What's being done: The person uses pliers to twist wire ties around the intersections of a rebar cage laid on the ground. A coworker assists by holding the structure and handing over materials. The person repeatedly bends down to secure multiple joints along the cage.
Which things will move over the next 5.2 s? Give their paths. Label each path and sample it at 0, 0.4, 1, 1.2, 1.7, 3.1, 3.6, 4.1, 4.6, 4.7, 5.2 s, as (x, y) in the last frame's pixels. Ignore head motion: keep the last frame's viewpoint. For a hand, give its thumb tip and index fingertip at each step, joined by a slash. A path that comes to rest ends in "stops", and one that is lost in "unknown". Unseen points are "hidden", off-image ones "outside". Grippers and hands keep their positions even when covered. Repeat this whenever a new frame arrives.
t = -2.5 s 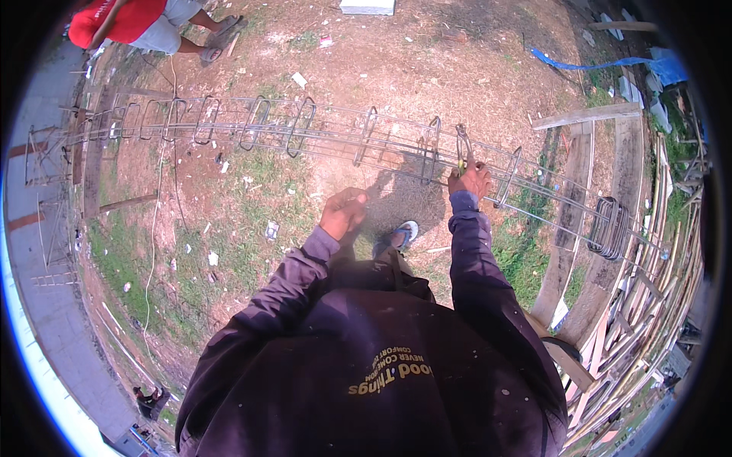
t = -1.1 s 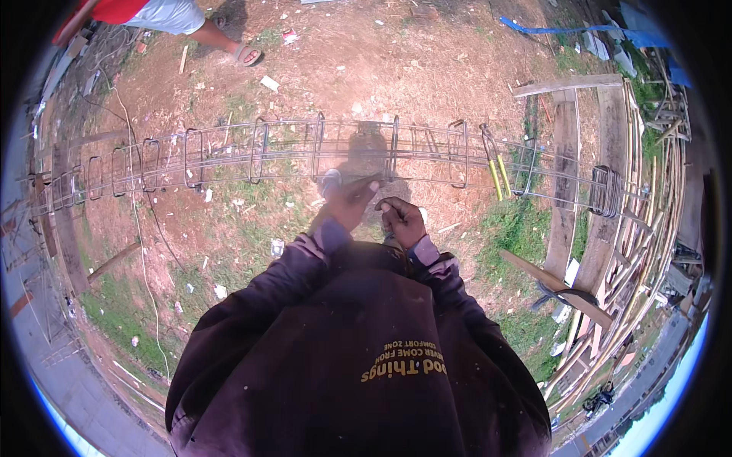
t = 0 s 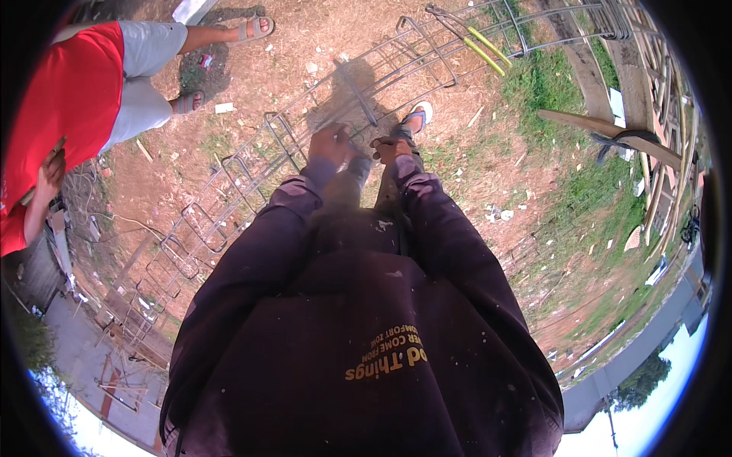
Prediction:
thin tie wire: (360, 139) (358, 140) (365, 133) (367, 135) (388, 132) (390, 124) (384, 127) (378, 145) (376, 140) (379, 139) hidden
left hand: (348, 129)/(344, 124) (347, 126)/(346, 124) (365, 121)/(359, 124) (370, 123)/(366, 125) (386, 134)/(375, 131) (382, 130)/(373, 135) (379, 136)/(372, 127) (384, 130)/(376, 133) (382, 131)/(372, 132) (385, 131)/(372, 132) (370, 127)/(368, 127)
right hand: (374, 143)/(372, 144) (373, 142)/(374, 143) (372, 138)/(369, 137) (374, 140)/(370, 139) (399, 150)/(395, 147) (402, 134)/(403, 121) (400, 137)/(390, 134) (378, 156)/(376, 152) (373, 146)/(374, 156) (376, 154)/(376, 162) (470, 59)/(473, 39)

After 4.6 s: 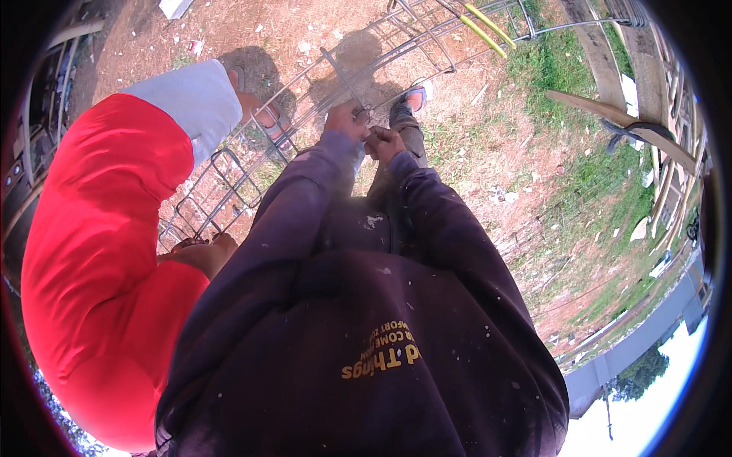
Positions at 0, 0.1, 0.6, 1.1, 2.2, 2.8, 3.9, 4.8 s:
yellow-handled pliers: (475, 21) (475, 21) (453, 9) (424, 149) (405, 146) (399, 148) (412, 108) (412, 105)
left hand: (372, 114)/(361, 115) (374, 114)/(361, 115) (360, 110)/(358, 109) (359, 111)/(354, 116) (372, 104)/(360, 107) (369, 99)/(357, 102) (366, 100)/(356, 105) (361, 101)/(356, 98)
right hand: (363, 130)/(364, 141) (365, 139)/(366, 147) (469, 35)/(472, 13) (444, 166)/(411, 136) (407, 164)/(403, 154) (407, 170)/(394, 153) (431, 119)/(429, 93) (435, 110)/(434, 86)

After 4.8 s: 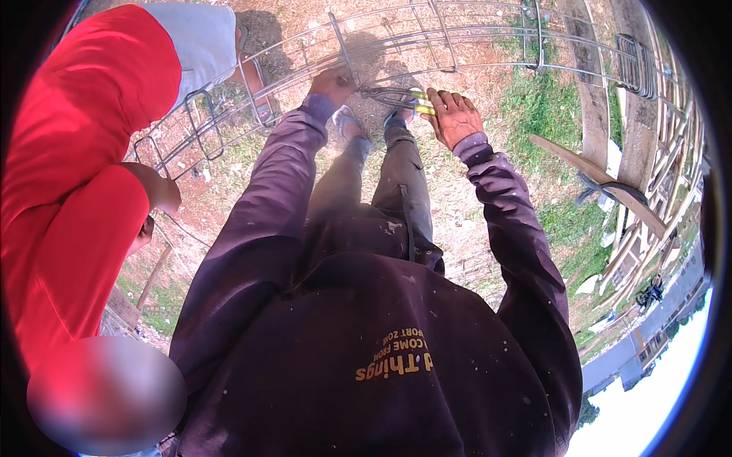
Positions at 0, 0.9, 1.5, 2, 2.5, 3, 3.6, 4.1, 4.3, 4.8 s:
yellow-handled pliers: (407, 101) (386, 140) (393, 133) (391, 148) (426, 134) (481, 101) (501, 28) (510, 40) stops
left hand: (357, 85)/(352, 82) (359, 91)/(352, 85) (360, 88)/(354, 83) (335, 78)/(331, 80) (390, 107)/(387, 103) (401, 97)/(397, 98) (318, 185)/(304, 192) (280, 209)/(288, 183) (256, 243)/(261, 212) (245, 265)/(237, 259)
right hand: (427, 112)/(433, 89) (393, 155)/(396, 163) (393, 153)/(397, 152) (386, 165)/(393, 162) (423, 154)/(404, 130) (471, 116)/(461, 105) (491, 38)/(508, 27) (323, 219)/(304, 195) (291, 238)/(282, 233) (269, 256)/(264, 251)

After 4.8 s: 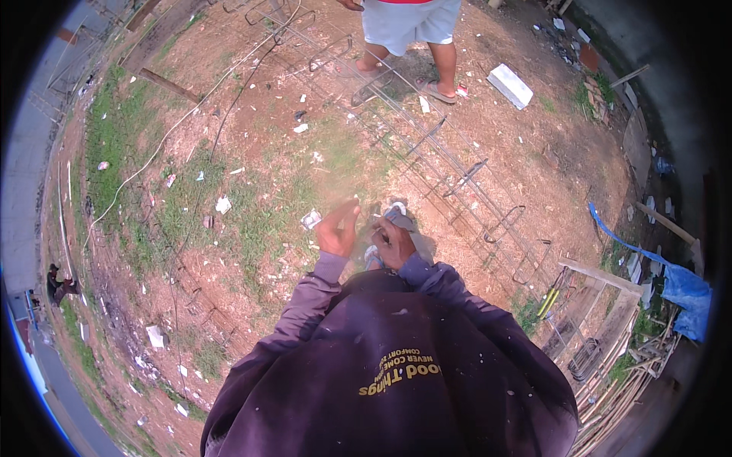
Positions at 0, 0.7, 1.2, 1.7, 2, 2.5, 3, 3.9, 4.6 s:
yellow-handled pliers: (552, 294) (552, 294) (552, 294) (552, 294) (552, 294) (552, 294) (552, 294) (551, 295) (472, 221)
left hand: (355, 212)/(351, 200) (369, 158)/(361, 167) (422, 174)/(426, 170) (411, 146)/(405, 147) (403, 149)/(397, 149) (391, 150)/(384, 153) (397, 147)/(399, 138) (384, 90)/(377, 94) (407, 146)/(395, 143)
right hand: (374, 233)/(373, 226) (378, 182)/(368, 179) (433, 212)/(438, 214) (442, 203)/(440, 208) (444, 206)/(446, 207) (444, 202)/(445, 203) (445, 206)/(445, 218) (537, 299)/(554, 304) (467, 236)/(470, 218)

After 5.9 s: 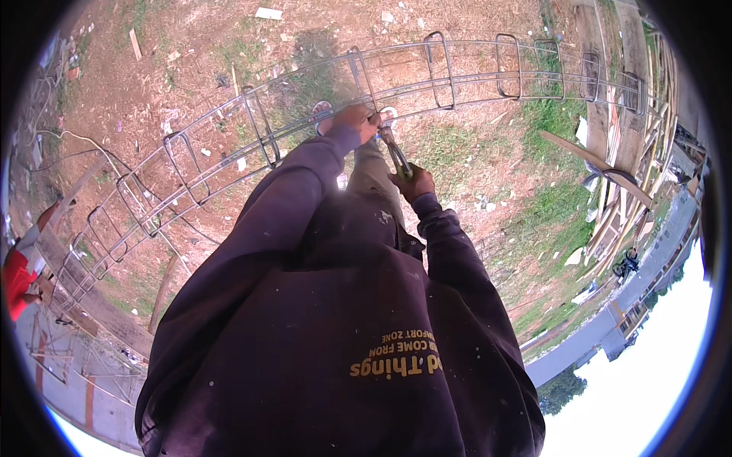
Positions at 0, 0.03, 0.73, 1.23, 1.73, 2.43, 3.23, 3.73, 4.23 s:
yellow-handled pliers: (397, 155) (396, 155) (409, 143) (426, 141) (404, 149) (417, 137) (405, 156) stops
left hand: (385, 117)/(365, 122) (387, 117)/(364, 122) (370, 112)/(356, 117) (372, 112)/(358, 118) (369, 110)/(356, 116) (371, 108)/(357, 117) (370, 106)/(355, 114) (372, 103)/(354, 111) (381, 104)/(360, 110)
right hand: (389, 174)/(399, 172) (389, 172)/(399, 169) (403, 169)/(416, 144) (416, 132)/(416, 155) (404, 177)/(412, 154) (415, 154)/(422, 139) (396, 175)/(395, 174) (398, 172)/(400, 174) (407, 167)/(409, 159)

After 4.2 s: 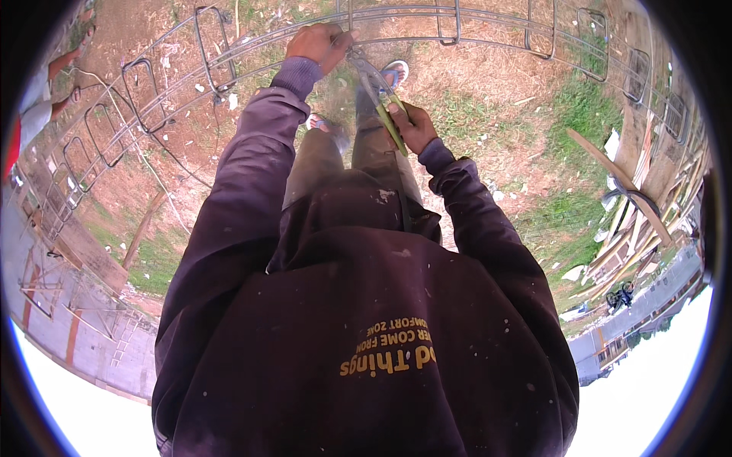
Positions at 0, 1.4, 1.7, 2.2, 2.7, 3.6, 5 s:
yellow-handled pliers: (381, 97) (275, 118) (271, 123) (278, 118) (265, 115) (257, 141) (274, 111)
left hand: (358, 35)/(336, 43) (221, 78)/(223, 74) (242, 79)/(238, 84) (246, 80)/(242, 88) (240, 69)/(238, 75) (240, 78)/(236, 83) (239, 76)/(235, 79)
right hand: (388, 118)/(394, 111) (279, 149)/(280, 115) (275, 155)/(275, 112) (284, 145)/(293, 137) (259, 141)/(274, 134) (259, 142)/(268, 155) (282, 132)/(298, 118)

